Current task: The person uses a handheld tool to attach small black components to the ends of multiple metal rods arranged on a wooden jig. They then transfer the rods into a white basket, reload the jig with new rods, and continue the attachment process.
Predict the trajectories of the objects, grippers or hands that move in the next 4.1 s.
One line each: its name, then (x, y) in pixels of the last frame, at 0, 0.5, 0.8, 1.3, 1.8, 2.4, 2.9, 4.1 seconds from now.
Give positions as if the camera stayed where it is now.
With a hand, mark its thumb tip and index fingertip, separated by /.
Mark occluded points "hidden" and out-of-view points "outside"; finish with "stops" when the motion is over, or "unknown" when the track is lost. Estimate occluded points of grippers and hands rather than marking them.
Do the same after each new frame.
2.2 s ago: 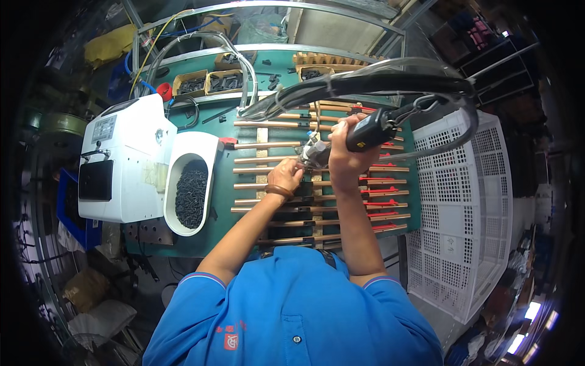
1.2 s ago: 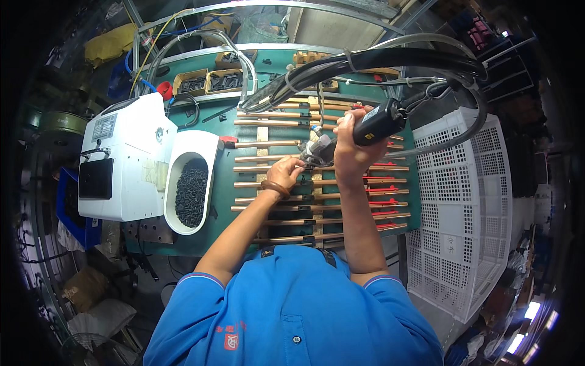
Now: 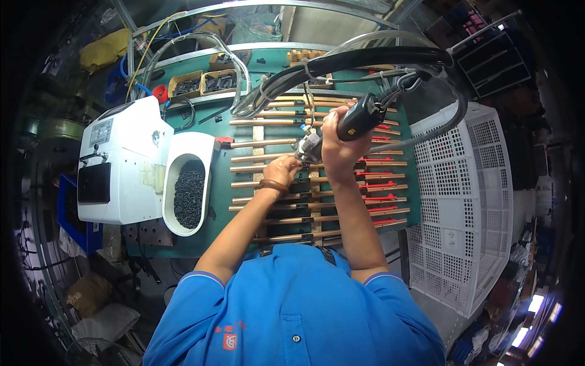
black electric screwdriver: (345, 129) (339, 129) (341, 132) (330, 138) (328, 136) (383, 135) (369, 145) (355, 146)
left hand: (300, 167)/(298, 165) (299, 169)/(295, 164) (273, 170)/(267, 165) (275, 169)/(267, 166) (275, 167)/(267, 163) (282, 179)/(288, 176) (291, 179)/(295, 178) (298, 185)/(297, 175)
right hand: (329, 115)/(343, 110) (324, 117)/(339, 108) (320, 120)/(337, 114) (305, 128)/(323, 121) (306, 128)/(321, 125) (375, 112)/(393, 99) (355, 125)/(374, 113) (343, 129)/(360, 116)

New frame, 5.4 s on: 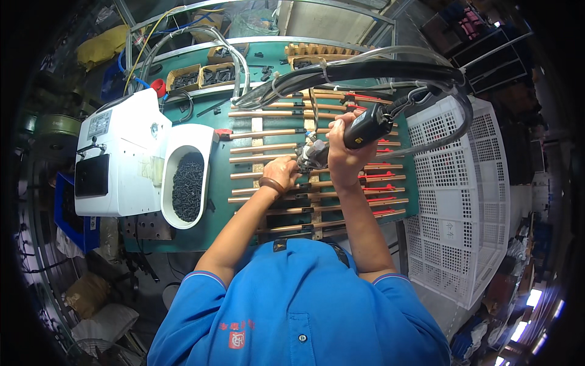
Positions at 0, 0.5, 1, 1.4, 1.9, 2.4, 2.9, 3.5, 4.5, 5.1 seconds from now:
black electric screwdriver: (351, 137) (342, 136) (332, 146) (376, 133) (362, 150) (353, 157) (353, 158) (353, 160) (345, 164) (369, 165)
left hand: (299, 175)/(295, 171) (291, 175)/(287, 167) (277, 176)/(270, 173) (279, 172)/(274, 163) (300, 189)/(298, 182) (298, 190)/(295, 183) (299, 190)/(297, 182) (299, 189)/(296, 183) (282, 190)/(276, 186) (297, 200)/(295, 192)
right hand: (336, 123)/(356, 112) (323, 124)/(337, 117) (306, 137)/(323, 133) (366, 111)/(385, 96) (347, 133)/(364, 122) (335, 146)/(353, 136) (334, 145)/(354, 134) (334, 147)/(351, 138) (323, 155)/(341, 143) (356, 145)/(374, 134)

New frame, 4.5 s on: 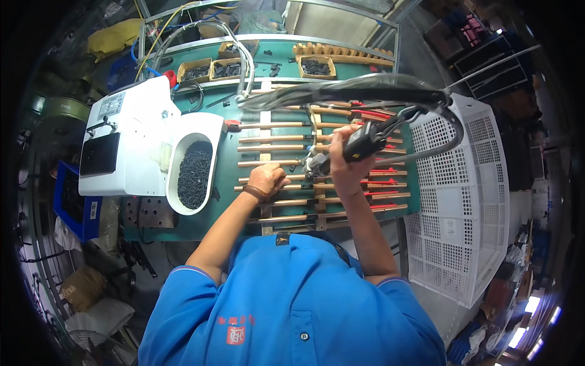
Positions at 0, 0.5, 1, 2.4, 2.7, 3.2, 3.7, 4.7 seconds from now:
black electric screwdriver: (352, 149) (374, 150) (361, 158) (344, 170) (348, 163) (377, 174) (365, 183) (351, 197)
left hand: (286, 182)/(280, 178) (301, 192)/(299, 184) (300, 192)/(298, 187) (284, 192)/(278, 187) (284, 190)/(278, 185) (307, 205)/(304, 198) (305, 205)/(303, 199) (289, 203)/(283, 198)
right hand: (331, 141)/(348, 129) (362, 131)/(379, 121) (342, 146)/(360, 135) (321, 161)/(338, 151) (332, 151)/(346, 143) (360, 161)/(380, 149) (346, 170)/(362, 160) (329, 185)/(345, 181)

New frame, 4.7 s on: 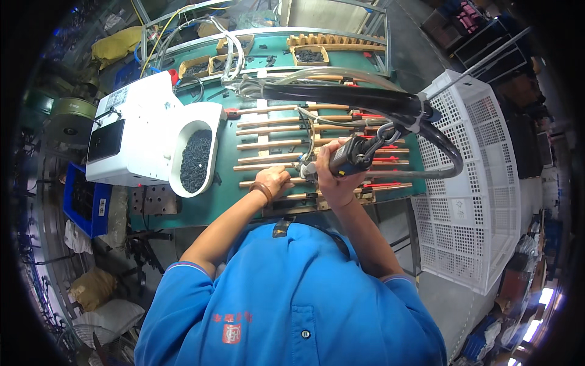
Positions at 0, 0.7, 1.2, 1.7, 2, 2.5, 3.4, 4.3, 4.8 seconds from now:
black electric screwdriver: (344, 159) (339, 154) (390, 165) (362, 171) (364, 173) (354, 178) (373, 146) outside outside
left hand: (291, 185)/(285, 181) (292, 183)/(285, 179) (304, 199)/(302, 191) (306, 199)/(303, 192) (305, 199)/(303, 193) (305, 199)/(302, 194) (295, 200)/(291, 190) (298, 196)/(306, 200) (276, 173)/(280, 166)
right hand: (320, 149)/(336, 143) (314, 140)/(330, 133) (359, 128)/(377, 119) (337, 146)/(352, 136) (337, 148)/(355, 139) (328, 155)/(347, 146) (346, 109)/(359, 105) outside outside

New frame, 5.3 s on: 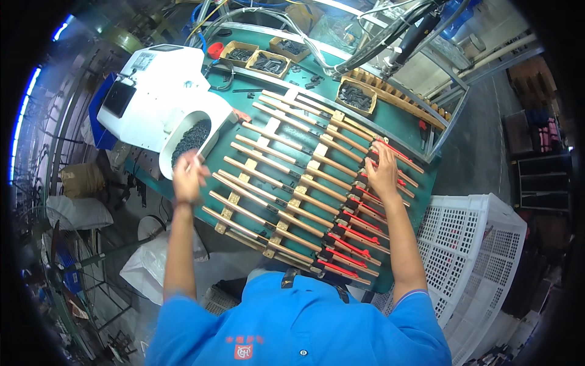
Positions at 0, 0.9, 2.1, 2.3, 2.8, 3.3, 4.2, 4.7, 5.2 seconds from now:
bunch of copper-colored rods with red and black fittings: (309, 179) (304, 182) (313, 188) (321, 206) (504, 318) (438, 358) (405, 351) hidden hidden
left hand: (200, 162)/(202, 158) (300, 224)/(306, 219) (312, 192)/(320, 187) (328, 222)/(338, 214) (497, 314)/(510, 288) (442, 359)/(442, 355) (442, 349)/(443, 346) outside (246, 352)/(252, 351)
right hand: (368, 158)/(375, 142) (342, 157)/(347, 146) (326, 203)/(320, 175) (345, 236)/(343, 193) (484, 349)/(519, 332) (435, 364)/(444, 364) outside (229, 346)/(229, 347) (211, 337)/(206, 334)

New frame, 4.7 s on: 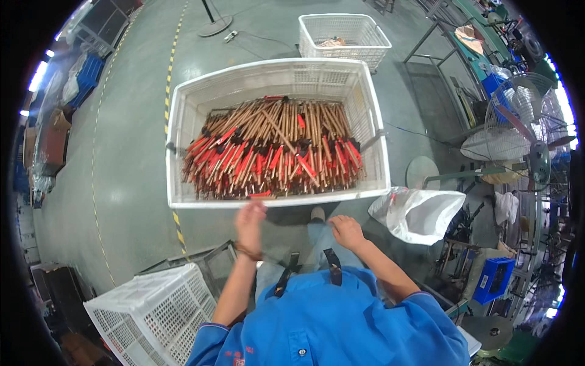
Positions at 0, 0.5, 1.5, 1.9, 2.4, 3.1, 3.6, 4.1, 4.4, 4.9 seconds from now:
bunch of copper-colored rods with red and black fittings: hidden hidden (317, 140) (318, 141) (318, 133) (414, 100) outside outside outside outside
left hand: (255, 213)/(253, 204) (285, 161)/(276, 160) (313, 134)/(302, 141) (319, 136)/(305, 145) (315, 137)/(317, 135) (385, 135)/(403, 123) outside/(402, 360) outside outside/(339, 365) outside
right hand: (334, 227)/(332, 222) (342, 168)/(347, 160) (328, 136)/(338, 142) (320, 136)/(330, 142) (315, 146)/(322, 142) (400, 166)/(431, 137) outside outside outside outside

